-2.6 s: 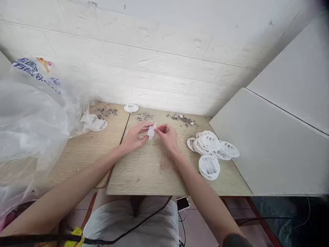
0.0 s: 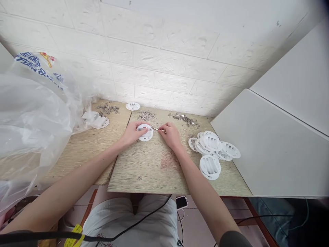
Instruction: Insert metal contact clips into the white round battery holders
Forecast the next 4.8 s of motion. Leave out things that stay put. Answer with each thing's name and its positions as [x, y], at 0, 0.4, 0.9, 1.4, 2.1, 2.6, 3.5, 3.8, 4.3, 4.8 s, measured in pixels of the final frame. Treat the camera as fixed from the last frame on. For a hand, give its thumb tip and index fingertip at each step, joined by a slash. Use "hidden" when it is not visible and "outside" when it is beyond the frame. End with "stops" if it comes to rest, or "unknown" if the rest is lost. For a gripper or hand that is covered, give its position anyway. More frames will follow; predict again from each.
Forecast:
thin metal tool: [159, 130] [160, 127] [156, 133] [156, 134] [156, 133] [156, 133] [157, 134] [153, 135] [152, 136] [152, 138]
left hand: [151, 129]/[150, 126] [150, 128]/[148, 126] [147, 126]/[146, 124] [148, 127]/[147, 126] [148, 127]/[147, 125] [149, 127]/[148, 127] [147, 127]/[148, 128] [145, 128]/[147, 132] [145, 129]/[147, 135] [146, 129]/[145, 136]
right hand: [159, 130]/[159, 131] [162, 128]/[158, 125] [153, 131]/[149, 130] [152, 132]/[149, 133] [154, 132]/[151, 135] [154, 132]/[151, 135] [154, 133]/[151, 136] [154, 134]/[151, 137] [157, 138]/[152, 140] [155, 138]/[151, 139]

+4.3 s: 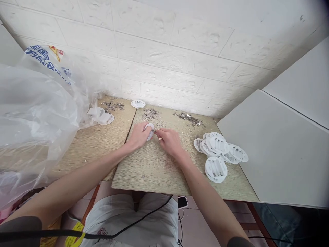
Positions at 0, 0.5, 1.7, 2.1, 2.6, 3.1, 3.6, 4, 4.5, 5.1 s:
white round battery holder: [149, 131] [150, 129] [150, 130] [151, 130] [147, 123] [147, 122] [150, 124] [145, 124] [133, 133] [134, 136]
thin metal tool: [157, 134] [156, 136] [158, 132] [158, 133] [162, 130] stops
left hand: [150, 127]/[152, 133] [151, 127]/[151, 134] [152, 126]/[152, 130] [153, 125]/[154, 132] [149, 117]/[151, 118] [150, 120]/[147, 113] [148, 120]/[147, 118] [145, 118]/[146, 118] [133, 131]/[137, 132] [133, 133]/[134, 131]
right hand: [162, 137]/[157, 139] [160, 137]/[156, 138] [159, 131]/[158, 137] [160, 135]/[156, 138] [160, 129]/[158, 131] [161, 131]/[159, 131] [162, 129]/[159, 130] [161, 128]/[159, 129] [162, 130]/[158, 130] [161, 131]/[158, 130]

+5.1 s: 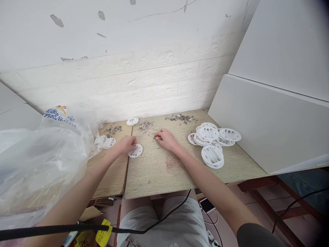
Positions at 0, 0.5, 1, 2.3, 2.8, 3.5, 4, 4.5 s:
white round battery holder: [135, 150] [135, 146] [141, 141] [141, 138] [142, 139] [140, 138] [137, 135] [141, 140]
thin metal tool: [157, 138] [152, 148] stops
left hand: [134, 147]/[134, 146] [133, 141]/[130, 139] [141, 139]/[142, 136] [139, 135]/[140, 133] [140, 134]/[141, 134] [138, 135]/[138, 132] [135, 133]/[134, 131] [140, 139]/[141, 138]
right hand: [157, 138]/[155, 138] [169, 128]/[166, 129] [172, 127]/[169, 126] [175, 125]/[171, 123] [174, 125]/[173, 128] [174, 126]/[173, 128] [165, 124]/[168, 127] [145, 136]/[145, 137]

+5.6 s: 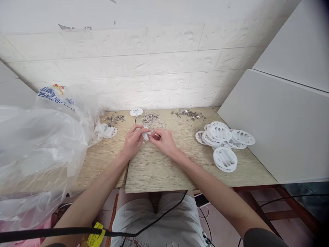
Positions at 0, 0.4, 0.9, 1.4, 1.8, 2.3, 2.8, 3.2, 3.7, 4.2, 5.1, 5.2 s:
white round battery holder: [147, 136] [149, 131] [149, 138] [151, 139] [150, 139] [151, 140] [154, 131] [150, 128] stops
thin wooden stick: hidden hidden hidden hidden hidden hidden [167, 126] [162, 128] [161, 132] [163, 124] stops
left hand: [144, 133]/[149, 131] [146, 132]/[149, 130] [148, 132]/[150, 129] [150, 134]/[152, 132] [152, 132]/[154, 132] [154, 134]/[154, 133] [151, 132]/[154, 126] [147, 127]/[152, 125] [148, 129]/[152, 128] [147, 127]/[153, 128] stops
right hand: [150, 137]/[152, 141] [152, 129]/[154, 131] [155, 127]/[155, 128] [152, 132]/[153, 134] [153, 133]/[155, 135] [152, 134]/[155, 131] [155, 126]/[157, 126] [158, 125]/[157, 127] [157, 132]/[155, 133] [160, 123]/[159, 130] [156, 125]/[156, 127] [156, 125]/[156, 127]

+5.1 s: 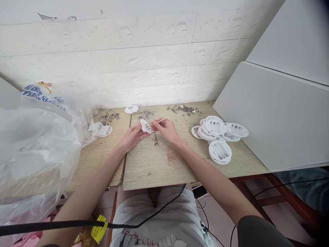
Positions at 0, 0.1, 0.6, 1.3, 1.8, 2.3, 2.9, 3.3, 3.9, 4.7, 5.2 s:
thin wooden stick: [158, 121] [159, 122] [159, 123] [161, 119] [158, 123] [159, 122] [158, 125] [158, 123] [156, 128] [158, 124] [156, 124]
right hand: [152, 121]/[151, 124] [151, 121]/[151, 124] [151, 124]/[150, 125] [153, 120]/[152, 122] [153, 124]/[151, 125] [151, 123]/[150, 124] [151, 125]/[148, 126] [151, 123]/[148, 123] [150, 127]/[145, 127] stops

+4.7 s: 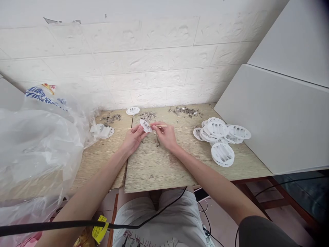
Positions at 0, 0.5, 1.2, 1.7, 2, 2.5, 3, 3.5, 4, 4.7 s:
white round battery holder: [145, 126] [147, 127] [151, 129] [148, 133] [145, 132] [149, 145] [150, 147] [148, 150] [156, 150] [163, 158]
thin wooden stick: [160, 126] [157, 126] [162, 124] [154, 137] [155, 140] [158, 131] [154, 134] [148, 143] [168, 166] [176, 160]
left hand: [143, 125]/[147, 124] [146, 127]/[148, 124] [146, 127]/[148, 123] [146, 131]/[146, 128] [146, 132]/[146, 130] [149, 140]/[149, 142] [149, 144]/[146, 146] [147, 144]/[146, 146] [153, 152]/[155, 147] [155, 154]/[154, 149]
right hand: [153, 126]/[149, 126] [151, 126]/[149, 128] [155, 124]/[154, 123] [149, 131]/[149, 130] [149, 133]/[147, 131] [152, 139]/[153, 139] [152, 143]/[153, 144] [152, 144]/[151, 146] [164, 153]/[159, 151] [167, 154]/[169, 148]

